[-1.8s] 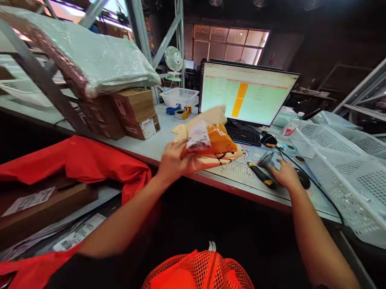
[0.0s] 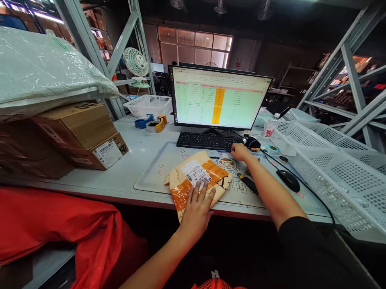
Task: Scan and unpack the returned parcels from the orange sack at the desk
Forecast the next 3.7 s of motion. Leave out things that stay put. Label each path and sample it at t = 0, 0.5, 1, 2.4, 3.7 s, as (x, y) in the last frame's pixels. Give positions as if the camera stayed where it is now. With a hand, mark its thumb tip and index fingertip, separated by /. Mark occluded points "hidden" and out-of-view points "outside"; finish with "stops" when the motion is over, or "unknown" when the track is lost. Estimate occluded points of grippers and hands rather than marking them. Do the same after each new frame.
yellow mailer with orange tape: (196, 181) (198, 181) (195, 176) (189, 186) (191, 185)
black and yellow utility knife: (249, 183) (249, 183) (256, 182) hidden (262, 215)
left hand: (212, 210)/(215, 189) (200, 206)/(212, 188) (175, 171)/(176, 165) (205, 185)/(204, 183) (195, 198)/(202, 186)
right hand: (233, 152)/(232, 152) (228, 150)/(227, 149) (255, 187)/(252, 179) (201, 172)/(201, 167) (201, 167)/(207, 173)

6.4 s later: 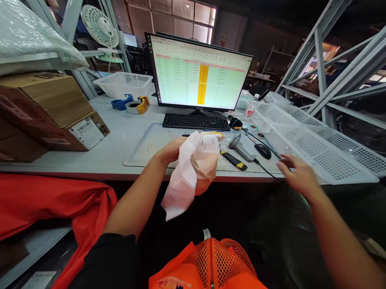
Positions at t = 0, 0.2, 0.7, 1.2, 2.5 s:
pale pink product bag with label: (194, 170) (196, 180) (207, 183) (206, 183) (191, 181)
left hand: (194, 143)/(193, 144) (191, 147)/(191, 151) (202, 155)/(199, 157) (210, 156)/(204, 144) (192, 153)/(186, 149)
right hand: (277, 164)/(278, 157) (239, 154)/(243, 147) (217, 133)/(216, 149) (220, 132)/(216, 144) (239, 151)/(239, 147)

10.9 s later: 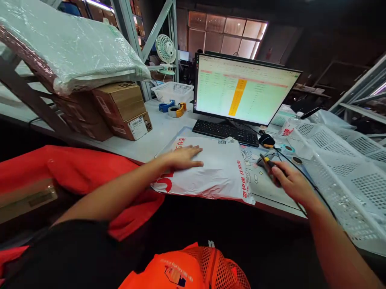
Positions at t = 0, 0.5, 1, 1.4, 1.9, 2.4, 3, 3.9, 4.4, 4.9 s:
black and yellow utility knife: (269, 169) (210, 158) (264, 164) (256, 177) (261, 183) (261, 183) (261, 183) (261, 183) (248, 160) hidden
left hand: (204, 162)/(204, 147) (176, 148)/(182, 146) (186, 149)/(186, 147) (217, 173)/(217, 154) (210, 167)/(214, 153) (210, 158)/(212, 154) (215, 162)/(213, 155) (213, 165)/(209, 155) (206, 184)/(197, 152) (206, 181)/(191, 153)
right hand: (270, 167)/(266, 163) (210, 159)/(206, 160) (260, 164)/(260, 164) (255, 175)/(256, 169) (216, 181)/(212, 180) (214, 169)/(214, 163) (213, 168)/(214, 163) (246, 168)/(247, 161) (251, 163)/(248, 159) unknown

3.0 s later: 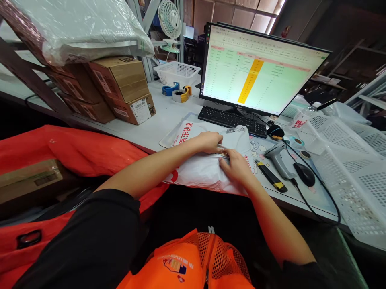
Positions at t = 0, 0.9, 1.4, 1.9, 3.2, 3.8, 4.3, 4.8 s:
black and yellow utility knife: (271, 176) (271, 176) (261, 151) hidden hidden hidden hidden (272, 176)
white JDL mailer with red print: (208, 157) (212, 160) (209, 158) (209, 159) (208, 157) (211, 160) (203, 163) (195, 158)
left hand: (223, 152)/(220, 144) (221, 155)/(217, 144) (213, 174)/(203, 141) (212, 171)/(197, 141) (228, 169)/(229, 159) (231, 174)/(229, 169) (237, 161)/(232, 161) (234, 186)/(229, 185)
right hand: (220, 158)/(221, 153) (255, 160)/(256, 153) (262, 154)/(259, 151) unknown

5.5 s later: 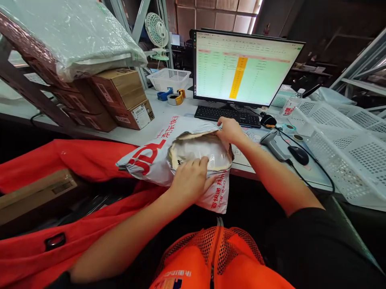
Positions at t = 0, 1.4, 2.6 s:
white JDL mailer with red print: (181, 161) (187, 158) (203, 218)
clear-bagged item with yellow wrapping: (199, 150) (215, 178) hidden
left hand: (216, 177)/(209, 166) (214, 177)/(221, 160) unknown
right hand: (218, 132)/(218, 127) (225, 135)/(220, 132) (245, 167)/(245, 169)

